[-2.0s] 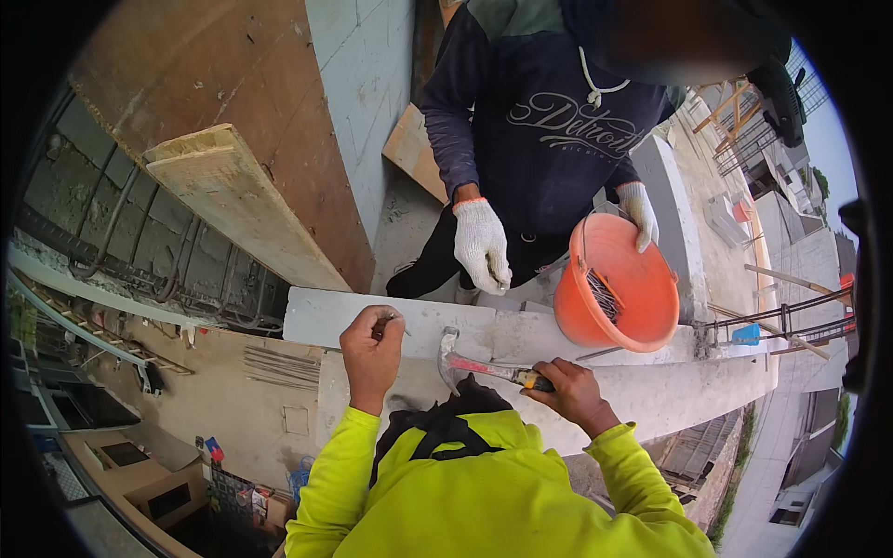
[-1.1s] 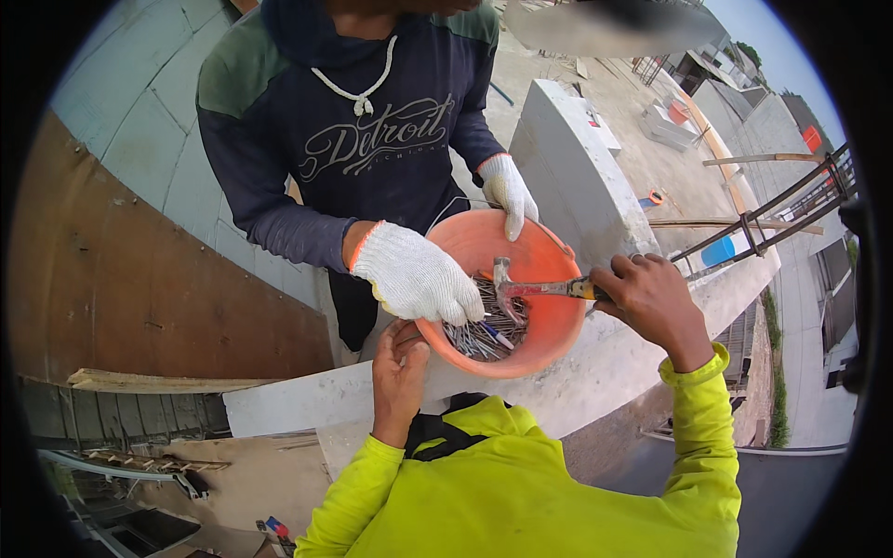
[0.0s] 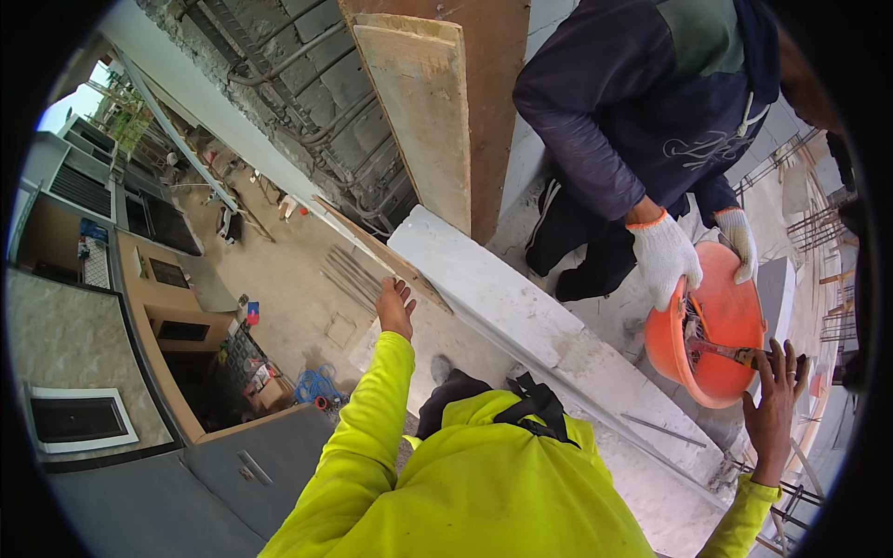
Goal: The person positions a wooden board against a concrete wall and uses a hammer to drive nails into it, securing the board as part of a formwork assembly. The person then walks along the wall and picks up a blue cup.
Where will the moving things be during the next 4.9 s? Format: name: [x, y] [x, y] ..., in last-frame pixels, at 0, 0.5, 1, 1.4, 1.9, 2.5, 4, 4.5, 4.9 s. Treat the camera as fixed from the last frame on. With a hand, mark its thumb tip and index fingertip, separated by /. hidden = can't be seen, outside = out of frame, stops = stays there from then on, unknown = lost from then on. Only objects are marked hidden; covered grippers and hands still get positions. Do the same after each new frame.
claw hammer: [728, 353] [622, 325] stops
left hand: [388, 274]/[393, 276] [430, 253]/[417, 252] [429, 253]/[403, 260] [422, 253]/[392, 256] [431, 247]/[393, 256] [387, 224]/[379, 237] [371, 244]/[383, 252] [390, 241]/[387, 257] [382, 240]/[376, 258]
right hand: [755, 393]/[763, 350] [614, 372]/[631, 342] [596, 361]/[606, 336] [609, 348]/[610, 343] [612, 346]/[611, 346] [621, 333]/[619, 345] [598, 335]/[603, 342] [598, 338]/[602, 336] [685, 390]/[690, 384]

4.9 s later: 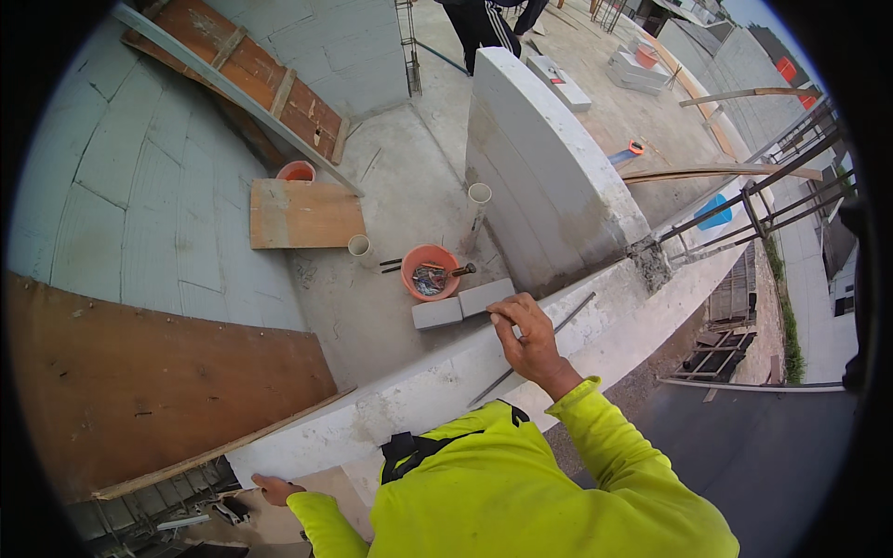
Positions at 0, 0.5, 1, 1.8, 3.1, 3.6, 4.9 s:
thin tie wire: hidden hidden hidden hidden [297, 488] outside [297, 490]
left hand: [253, 476]/[268, 481] [250, 475]/[265, 480] [253, 472]/[270, 478] [283, 509]/[290, 507] [295, 499]/[271, 490] outside [295, 498]/[293, 494]
right hand: [500, 319]/[496, 311] [585, 319]/[576, 315] [599, 220]/[594, 213] [525, 65]/[525, 62] [294, 461]/[268, 482] outside [287, 476]/[293, 478]

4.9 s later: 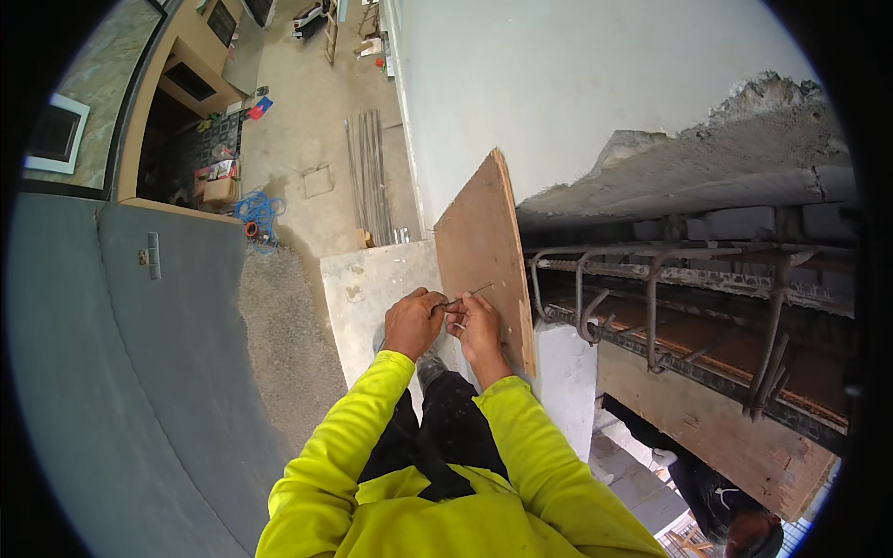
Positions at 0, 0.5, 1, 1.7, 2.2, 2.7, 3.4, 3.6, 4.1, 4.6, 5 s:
thin tie wire: [444, 304] [462, 289] [474, 284] [474, 278] [472, 283] [476, 284] [476, 286] [477, 285] [469, 294] [473, 294] [451, 298]
left hand: [438, 307]/[443, 302] [465, 293]/[470, 289] [479, 288]/[484, 284] [484, 289]/[484, 279] [483, 293]/[486, 291] [484, 290]/[489, 285] [486, 288]/[490, 277] [490, 288]/[492, 278] [483, 292]/[486, 289] [488, 293]/[491, 287] [494, 291]/[495, 284]
right hand: [466, 294]/[457, 295] [549, 383]/[538, 376] [588, 370]/[582, 351] [518, 345]/[533, 306] [541, 360]/[539, 329] [640, 337]/[640, 311] [601, 291]/[596, 285] [588, 293]/[583, 290] [562, 292]/[558, 292] [563, 295]/[565, 297] [557, 302]/[560, 306]

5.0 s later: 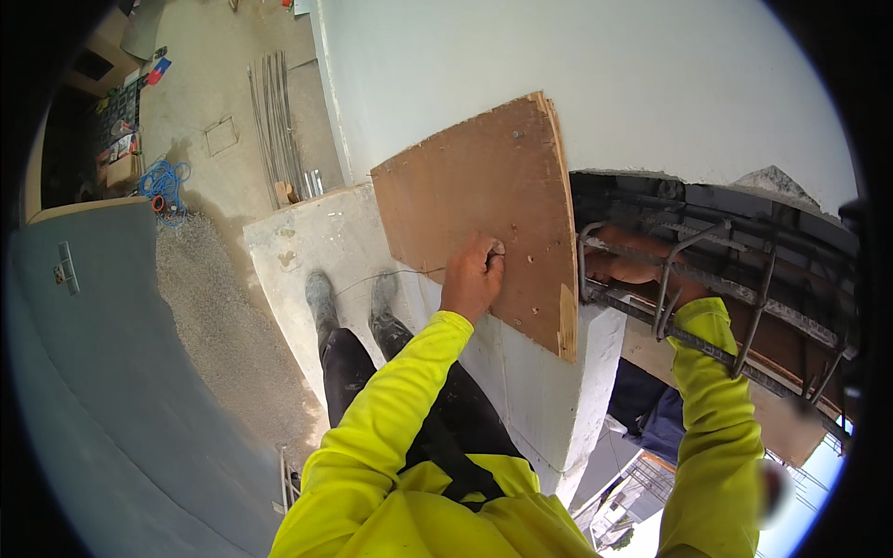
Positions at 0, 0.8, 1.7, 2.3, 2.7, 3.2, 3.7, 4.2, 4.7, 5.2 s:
thin tie wire: [441, 269] [475, 260] [438, 272] [453, 283] [460, 276] [458, 276] [460, 272] [456, 272] [464, 265] [488, 259]
left hand: [494, 258]/[496, 250] [484, 260]/[489, 253] [492, 261]/[494, 253] [510, 277]/[506, 256] [513, 285]/[512, 257] [528, 287]/[520, 257] [531, 276]/[525, 256] [525, 266]/[522, 257] [456, 257]/[455, 253] [476, 261]/[482, 246]
right hand: [580, 273]/[576, 273] [586, 261]/[573, 255] [590, 269]/[585, 263] [573, 269]/[560, 271] [573, 261]/[566, 266] [577, 263]/[569, 268] [596, 264]/[590, 260] [594, 263]/[588, 241] [586, 256]/[570, 245] [665, 257]/[658, 232]

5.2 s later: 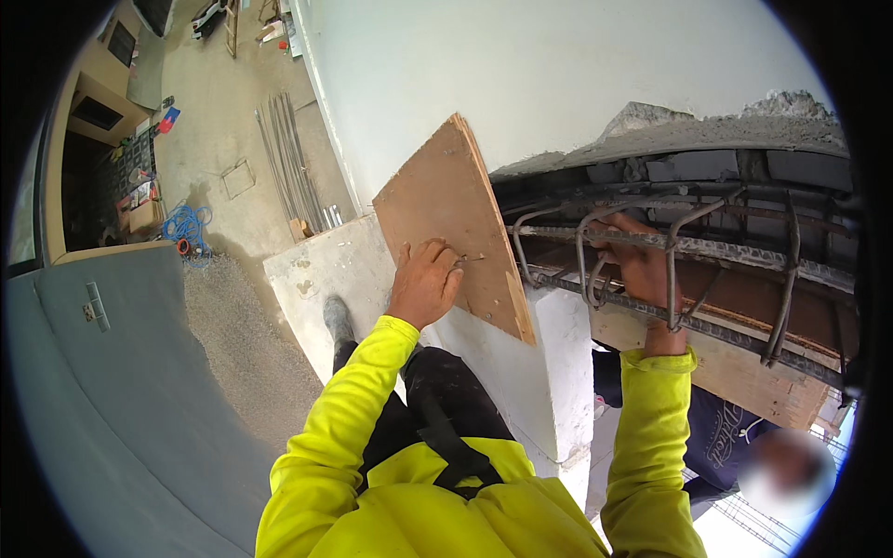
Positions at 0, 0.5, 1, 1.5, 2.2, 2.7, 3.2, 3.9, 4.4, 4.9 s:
thin tie wire: [453, 262] [434, 278] [447, 269] [442, 261] [444, 274] [456, 287] [478, 265] [445, 265] [441, 252] [438, 240]
left hand: [443, 265]/[448, 252] [426, 271]/[437, 269] [439, 263]/[444, 262] [425, 261]/[431, 268] [442, 275]/[452, 272] [458, 269]/[459, 276] [457, 256]/[462, 256] [448, 245]/[439, 247] [427, 221]/[419, 222] [440, 248]/[430, 240]
right hand: [613, 233]/[605, 212] [473, 321]/[463, 311] [452, 280]/[436, 280] [461, 268]/[448, 267] [457, 281]/[445, 284] [467, 291]/[448, 298] [497, 283]/[484, 279] [407, 354]/[408, 334] [622, 466]/[625, 460] [631, 414]/[652, 409]

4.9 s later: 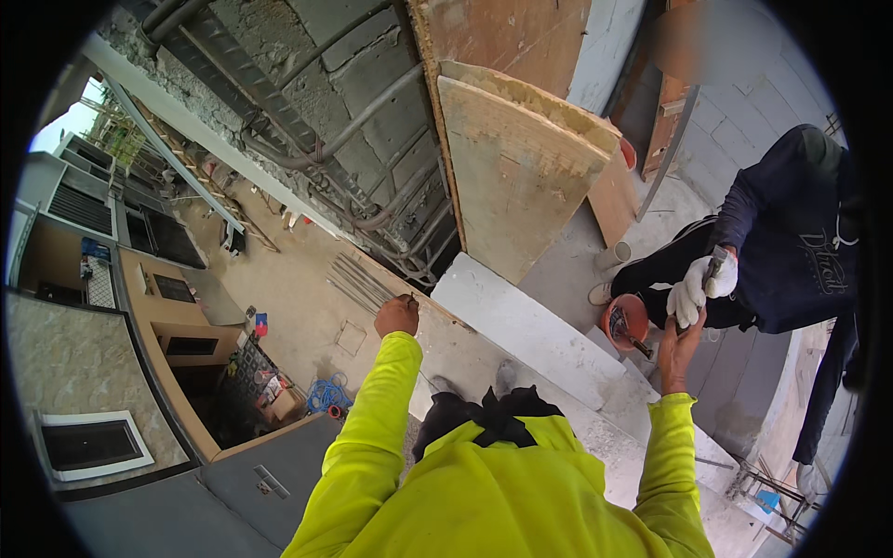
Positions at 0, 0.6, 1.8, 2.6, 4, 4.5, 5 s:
thin tie wire: [410, 297] [413, 305] [428, 303] [426, 301] [434, 298] [434, 304] [440, 297]
steel tie-wire pincers: [713, 268] [408, 358] [379, 318] [355, 317] [365, 321] [374, 311] [381, 315]
left hand: [415, 301]/[409, 300] [409, 313]/[410, 309] [444, 328]/[445, 330] [418, 328]/[422, 323] [445, 333]/[445, 337] [434, 333]/[427, 331] [438, 329]/[433, 328]
right hand: [673, 317]/[696, 294] [451, 408]/[444, 393] [420, 383]/[438, 368] [423, 386]/[405, 371] [425, 386]/[422, 379] [405, 399]/[407, 392] [427, 389]/[419, 393]

